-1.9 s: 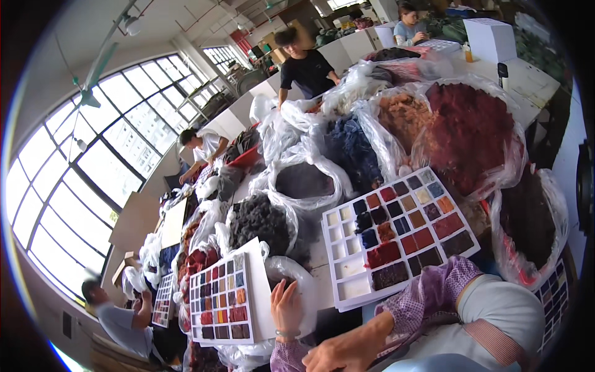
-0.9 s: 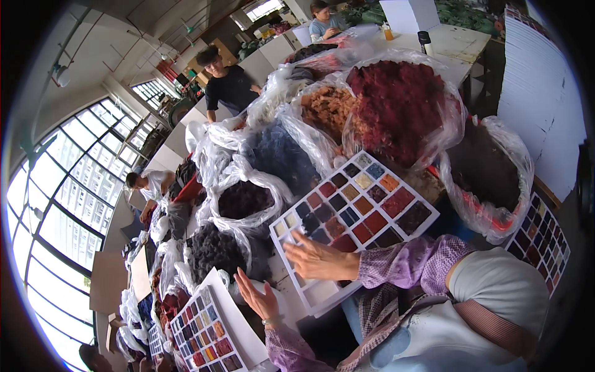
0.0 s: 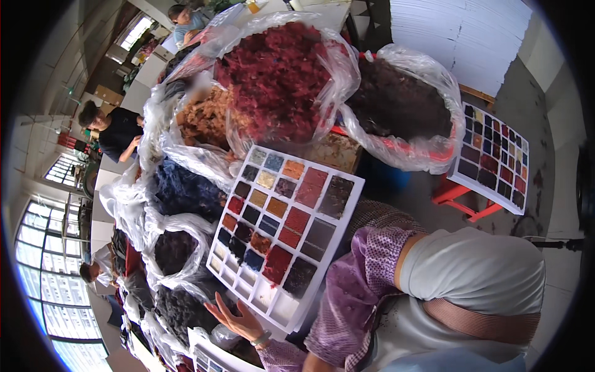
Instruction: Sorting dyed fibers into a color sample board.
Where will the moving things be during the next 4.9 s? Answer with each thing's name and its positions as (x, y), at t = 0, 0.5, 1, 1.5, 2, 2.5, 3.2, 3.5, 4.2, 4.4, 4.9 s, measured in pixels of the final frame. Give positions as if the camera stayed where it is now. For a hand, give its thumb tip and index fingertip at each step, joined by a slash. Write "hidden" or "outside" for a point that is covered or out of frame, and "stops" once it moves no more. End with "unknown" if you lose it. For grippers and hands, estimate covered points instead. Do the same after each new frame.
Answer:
burgundy rectangular swatch: hidden hidden hidden hidden hidden hidden (234, 283) (262, 295) (262, 291) (263, 291) (267, 289)
dark brown rectangular swatch: hidden hidden hidden hidden (311, 51) (295, 72) (288, 107) (289, 277) (284, 297) (286, 294) (300, 289)
left hand: (236, 301)/(215, 294) (221, 229)/(207, 213) (306, 90)/(306, 87) (289, 78)/(287, 72) (296, 85)/(298, 81) (276, 74)/(268, 75) (230, 293)/(225, 293) (254, 304)/(251, 301) (267, 293)/(244, 291) (275, 296)/(253, 294) (288, 293)/(266, 286)
right hand: outside (383, 106)/(383, 106) (399, 92)/(391, 83) (414, 88)/(401, 73) (313, 40)/(313, 38) (303, 54)/(298, 48) (298, 88)/(280, 79) (289, 269)/(279, 268) (298, 295)/(281, 293) (296, 291)/(280, 289) (304, 289)/(291, 294)

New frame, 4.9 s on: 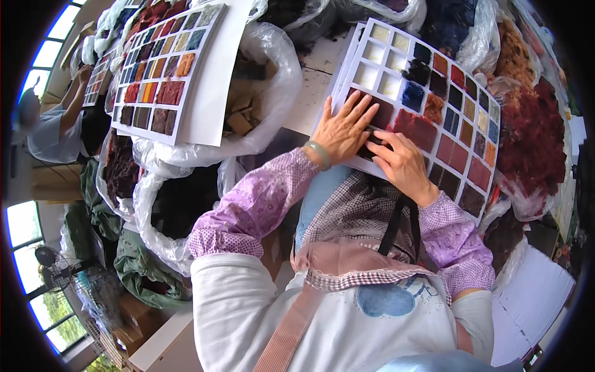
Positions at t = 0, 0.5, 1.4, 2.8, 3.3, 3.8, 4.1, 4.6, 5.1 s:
burgundy rectangular swatch: (377, 111) (367, 103) stops
dark brown rectangular swatch: (368, 148) (357, 135) hidden (355, 134) stops
left hand: (361, 132)/(372, 104) (348, 164)/(361, 125) (173, 197)/(161, 183) (364, 41)/(377, 32) (370, 44)/(381, 31) (370, 46)/(378, 34) (375, 52)/(378, 33) (350, 18)/(350, 17) outside
right hand: (376, 158)/(371, 142) (371, 166)/(368, 133) (257, 79)/(255, 71) (399, 49)/(402, 44) (400, 45)/(400, 39) (396, 50)/(397, 38) (392, 45)/(399, 40) outside outside

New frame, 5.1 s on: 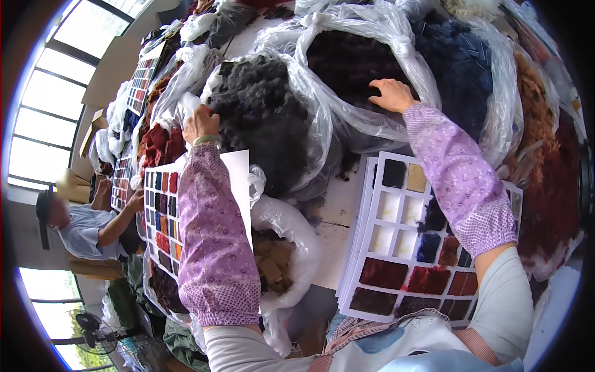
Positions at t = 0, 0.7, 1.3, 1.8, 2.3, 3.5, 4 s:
small charcoal swatch: hidden (246, 93) (386, 187) (386, 191) (385, 196) hidden hidden
small dark purple swatch: hidden (393, 97) (418, 192) (414, 201) (413, 209) stops
left hand: (213, 116)/(209, 111) (241, 109)/(249, 96) (377, 192)/(379, 176) (382, 202)/(379, 187) (389, 219)/(396, 190) (447, 64)/(447, 49) (452, 60)/(453, 50)
right hand: (377, 94)/(375, 85) (396, 93)/(393, 85) (425, 185)/(429, 180) (424, 193)/(429, 189) (414, 202)/(408, 189) (509, 95)/(508, 76) (523, 94)/(527, 93)

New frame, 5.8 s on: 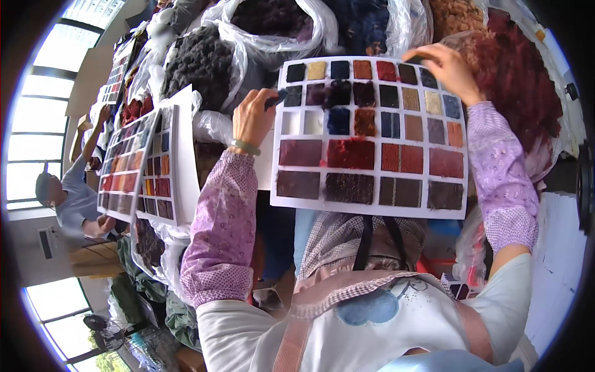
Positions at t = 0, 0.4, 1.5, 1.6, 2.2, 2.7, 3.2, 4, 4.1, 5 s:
small blue swatch: (276, 99) (293, 123) (288, 119) (288, 121) (288, 124) stops
small orange swatch: (415, 60) (306, 130) stops
white sample board with yellow-striped swatch: (125, 165) (125, 165) (125, 165) (125, 165) (125, 165) (125, 165) (125, 165) (140, 175) (140, 182) (170, 169)
left hand: (270, 105)/(274, 93) (294, 136)/(298, 126) (312, 143)/(314, 122) (313, 142)/(313, 122) (314, 147)/(309, 124) (275, 146)/(274, 129) (161, 227)/(160, 223) (165, 222)/(170, 220) (164, 226)/(168, 224) (148, 250)/(150, 235)
right hand: (425, 60)/(421, 50) (321, 120)/(314, 121) (321, 122)/(323, 113) (320, 120)/(321, 113) (317, 111)/(318, 104) (329, 105)/(327, 98) (324, 120)/(321, 104) (274, 162)/(271, 154) (231, 187)/(229, 182) (212, 197)/(215, 195)

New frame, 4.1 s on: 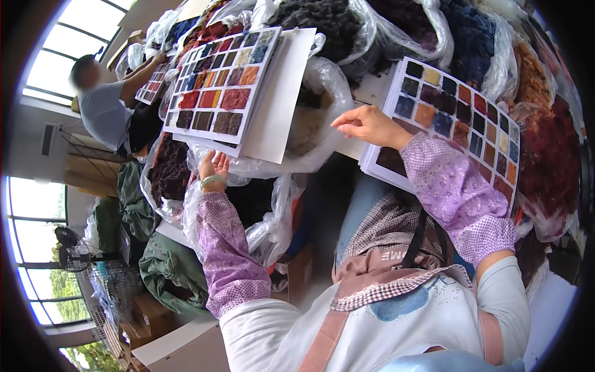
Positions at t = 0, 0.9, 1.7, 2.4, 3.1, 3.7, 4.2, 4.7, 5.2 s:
white sample board with yellow-striped swatch: (217, 87) (272, 85) (427, 134) (453, 139) stops
dark brown rectangular swatch: hidden hidden hidden hidden (555, 246) (556, 206) (557, 211) (554, 218) (523, 166)
left hand: (211, 149)/(214, 149) (184, 165)/(191, 151) (348, 142)/(335, 127) (549, 148)/(551, 150) (563, 154)/(567, 149) (563, 164)/(568, 158) (562, 165)/(571, 169) (545, 164)/(546, 161) (429, 89)/(435, 69)
right hand: (342, 130)/(336, 126) (350, 123)/(345, 125) (505, 241)/(508, 238) (507, 281)/(515, 280) (554, 258)/(558, 254) (561, 212)/(561, 209) (554, 218)/(559, 212) (559, 227)/(560, 227) (536, 178)/(537, 167)

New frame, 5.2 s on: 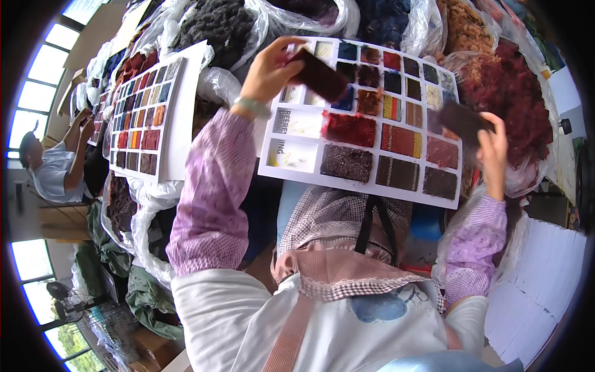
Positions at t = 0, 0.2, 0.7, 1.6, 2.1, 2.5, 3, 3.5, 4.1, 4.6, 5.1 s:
burgundy rectangular swatch: (319, 75) (292, 116) (307, 123) (308, 115) stops
dark brown rectangular swatch: (464, 123) (343, 147) (299, 157) (308, 148) (306, 147) (304, 147) stops
small tan swatch: hidden hidden hidden hidden hidden hidden (347, 39) (337, 49) (334, 43) (334, 43) hidden
small green-black swatch: hidden hidden hidden hidden hidden hidden hidden hidden (200, 120) (312, 25) (315, 47)
left hand: (314, 67)/(318, 43) (279, 111)/(277, 98) (300, 141)/(299, 114) (306, 174)/(307, 141) (193, 209)/(192, 203) (203, 216)/(189, 209) (195, 224)/(188, 216) (186, 228)/(180, 222) (206, 118)/(200, 116) (269, 92)/(270, 72) (314, 59)/(307, 38)
right hand: (484, 133)/(484, 120) (365, 144)/(361, 133) (314, 182)/(313, 147) (320, 177)/(313, 148) (232, 138)/(230, 139) (226, 135)/(224, 132) (342, 28)/(342, 28) (330, 46)/(333, 42) (254, 83)/(252, 65) (310, 26)/(311, 22) (319, 53)/(318, 47)

